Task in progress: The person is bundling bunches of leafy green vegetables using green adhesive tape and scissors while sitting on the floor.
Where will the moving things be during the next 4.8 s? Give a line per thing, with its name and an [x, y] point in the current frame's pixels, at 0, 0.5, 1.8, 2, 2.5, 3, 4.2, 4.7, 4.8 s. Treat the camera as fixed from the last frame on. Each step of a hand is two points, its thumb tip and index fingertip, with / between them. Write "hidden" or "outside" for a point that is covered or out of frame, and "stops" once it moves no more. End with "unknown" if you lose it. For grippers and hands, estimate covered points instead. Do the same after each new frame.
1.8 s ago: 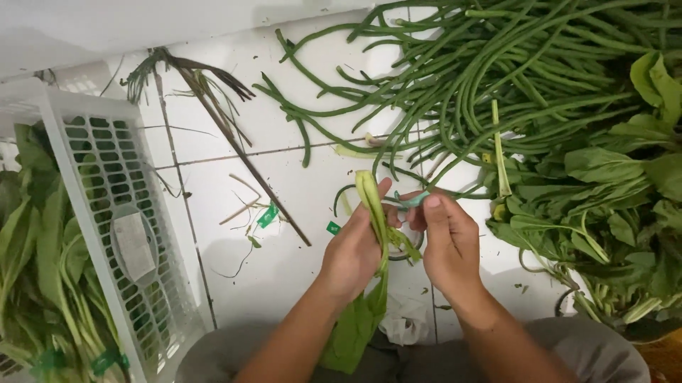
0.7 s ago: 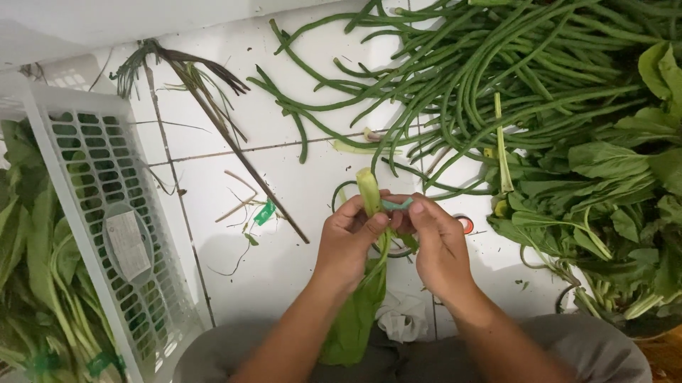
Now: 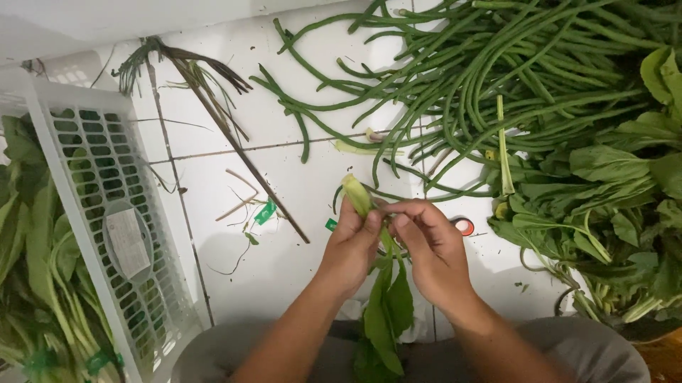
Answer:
leafy green bunch with thick pale stem: [384, 266] [386, 267] [380, 267] [376, 267] [380, 268] [382, 268] [366, 222] [437, 206] [450, 202]
left hand: [375, 211]/[377, 201] [367, 207]/[385, 197] [367, 211]/[381, 192] [373, 218]/[378, 197] [373, 231]/[354, 212] [384, 246]/[373, 217] [358, 244]/[328, 232] [426, 282]/[428, 284] [426, 274]/[423, 268]
right hand: [399, 217]/[382, 210] [406, 215]/[395, 216] [395, 222]/[386, 224] [395, 218]/[385, 221] [388, 227]/[380, 230] [389, 231]/[379, 235] [400, 264]/[401, 271] [453, 234]/[401, 208] [459, 224]/[417, 200]

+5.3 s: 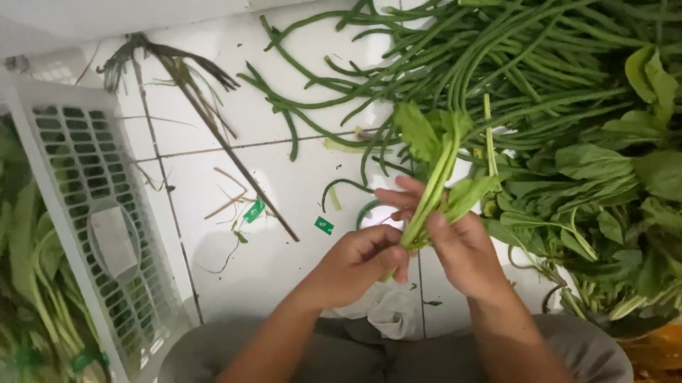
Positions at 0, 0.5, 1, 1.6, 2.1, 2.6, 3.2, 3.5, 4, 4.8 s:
leafy green bunch with thick pale stem: [435, 189] [507, 257] hidden [5, 266] outside stops
slender leafy green bunch: hidden hidden hidden hidden hidden outside outside outside outside [298, 85]
green tape roll: [379, 219] [379, 219] [379, 219] [379, 219] [379, 219] [379, 219] [379, 219] [379, 219] [376, 205] [370, 182]
left hand: [400, 254]/[406, 260] [407, 294]/[413, 292] outside [83, 276]/[76, 277] [149, 218]/[110, 201] [543, 244]/[560, 243] [622, 286]/[636, 287] outside [365, 61]/[364, 54] [291, 155]/[287, 129]
right hand: [436, 213]/[403, 179] [600, 167]/[564, 132] [569, 144]/[539, 120] [519, 140]/[491, 118] [420, 173]/[411, 154] [472, 188]/[467, 161] [508, 207]/[516, 174] [526, 220]/[552, 201] [499, 177]/[499, 140] [387, 174]/[396, 164]

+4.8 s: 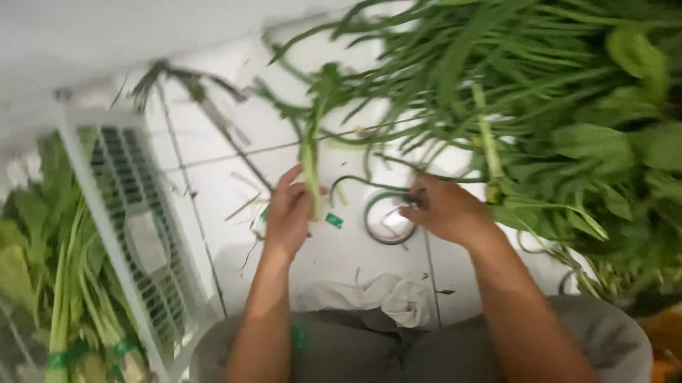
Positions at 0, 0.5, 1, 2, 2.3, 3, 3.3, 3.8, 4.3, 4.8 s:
slender leafy green bunch: [314, 133] [277, 134] stops
green tape roll: [390, 218] [372, 231] [360, 218] [359, 209] [359, 209] [362, 212] [357, 217] [377, 251] [379, 260] [369, 252]
left hand: [310, 196]/[305, 171] [334, 215]/[329, 188] [341, 219]/[341, 196] [344, 216]/[341, 207] [345, 216]/[344, 211] [343, 218]/[338, 220] [328, 212]/[328, 213] [331, 228]/[335, 228] [325, 224]/[337, 229] [336, 227]/[350, 227]
right hand: [407, 210]/[415, 199] [385, 224]/[394, 210] [378, 230]/[374, 201] [369, 234]/[362, 212] [366, 237]/[364, 214] [363, 241]/[359, 218] [371, 246]/[364, 221] [372, 211]/[367, 206] [372, 216]/[367, 238] [365, 245]/[362, 244]

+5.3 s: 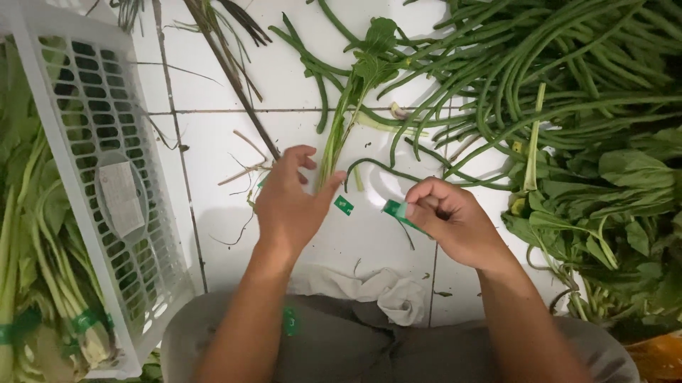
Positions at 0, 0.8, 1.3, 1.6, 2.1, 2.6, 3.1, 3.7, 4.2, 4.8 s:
slender leafy green bunch: [355, 94] [368, 114] [420, 131] [428, 141] [439, 140] [443, 140] [447, 140] [464, 140] [436, 141] [439, 146]
green tape roll: [407, 216] [403, 210] [410, 202] [415, 204] [424, 207] [419, 201] [414, 191] [416, 184] [417, 185] [417, 200]
left hand: [342, 174]/[315, 156] [341, 174]/[365, 166] [388, 218]/[393, 202] [398, 224]/[397, 200] [386, 199]/[396, 190] [388, 198]/[389, 194] [398, 206]/[394, 187] [387, 204]/[393, 192] [398, 219]/[392, 199] [386, 210]/[393, 199]
right hand: [411, 211]/[407, 208] [403, 218]/[405, 213] [405, 214]/[410, 211] [406, 211]/[411, 211] [403, 207]/[422, 201] [403, 196]/[407, 215] [405, 198]/[408, 213] [401, 198]/[406, 214] [402, 197]/[401, 218] [400, 198]/[407, 230]

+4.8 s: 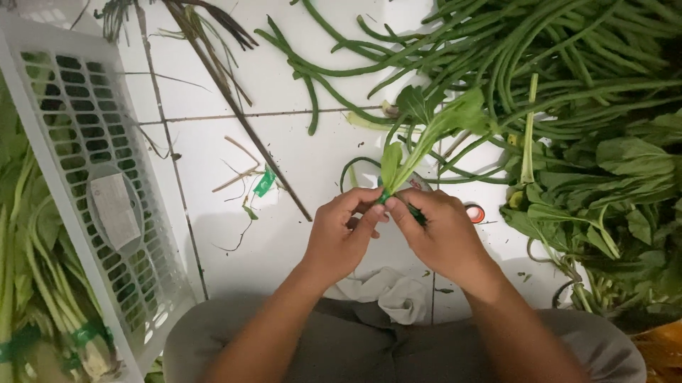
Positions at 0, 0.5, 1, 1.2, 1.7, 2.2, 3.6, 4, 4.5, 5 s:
slender leafy green bunch: [421, 147] [393, 114] [370, 99] [389, 116] [395, 162] [413, 180] [404, 177] [392, 134] [153, 63] [63, 186]
green tape roll: [409, 197] [381, 181] [384, 183] [372, 188] [372, 213] [370, 227] [432, 222] stops
black and orange scissors: [471, 213] [461, 207] [455, 203] [454, 203] [460, 211] [435, 243] [439, 240] [448, 203] [443, 196] [447, 196]
left hand: [380, 207]/[386, 196] [347, 175]/[352, 171] [330, 169]/[345, 163] [332, 173]/[345, 168] [347, 195]/[352, 183] [357, 212]/[369, 197] [364, 210]/[365, 202] [352, 185]/[356, 187] [168, 163]/[168, 142] [87, 233]/[43, 234]
right hand: [392, 195]/[400, 228] [410, 200]/[405, 181] [450, 222]/[455, 199] [457, 219]/[459, 191] [466, 234]/[457, 202] [451, 271]/[422, 232] [457, 259]/[438, 238] [462, 227]/[462, 224] [456, 219]/[462, 215] [454, 212]/[456, 205]

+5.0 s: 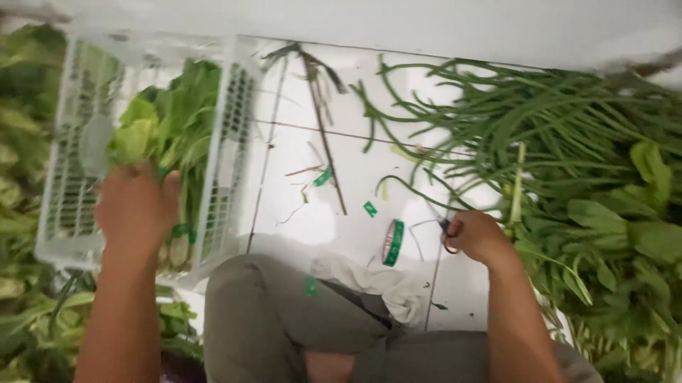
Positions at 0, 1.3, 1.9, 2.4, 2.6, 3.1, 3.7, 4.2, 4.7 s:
slender leafy green bunch: [165, 144] hidden hidden [209, 156] [209, 156] [209, 156] hidden hidden hidden
small bunch of dark leafy greens: hidden hidden hidden [372, 185] [367, 172] [340, 204] [329, 196] stops
green tape roll: [392, 243] [392, 243] [392, 243] [392, 243] [392, 243] [392, 243] [419, 220] [422, 219] [425, 216]
black and orange scissors: [447, 229] hidden hidden [520, 221] [459, 217] [448, 224] [447, 234] stops
left hand: [174, 177]/[145, 170] [512, 287]/[515, 272] [534, 259]/[531, 250] [391, 130]/[387, 127] [378, 177]/[375, 168] [366, 178]/[361, 179] [413, 235]/[411, 210] [403, 221]/[408, 206] [408, 223]/[415, 211]
right hand: [451, 245]/[453, 239] [545, 202]/[529, 184] [617, 201]/[597, 180] [538, 184]/[535, 181] [463, 227]/[457, 213] [439, 245]/[425, 232] [435, 233]/[439, 218] [436, 238]/[443, 218] [434, 233]/[437, 214]

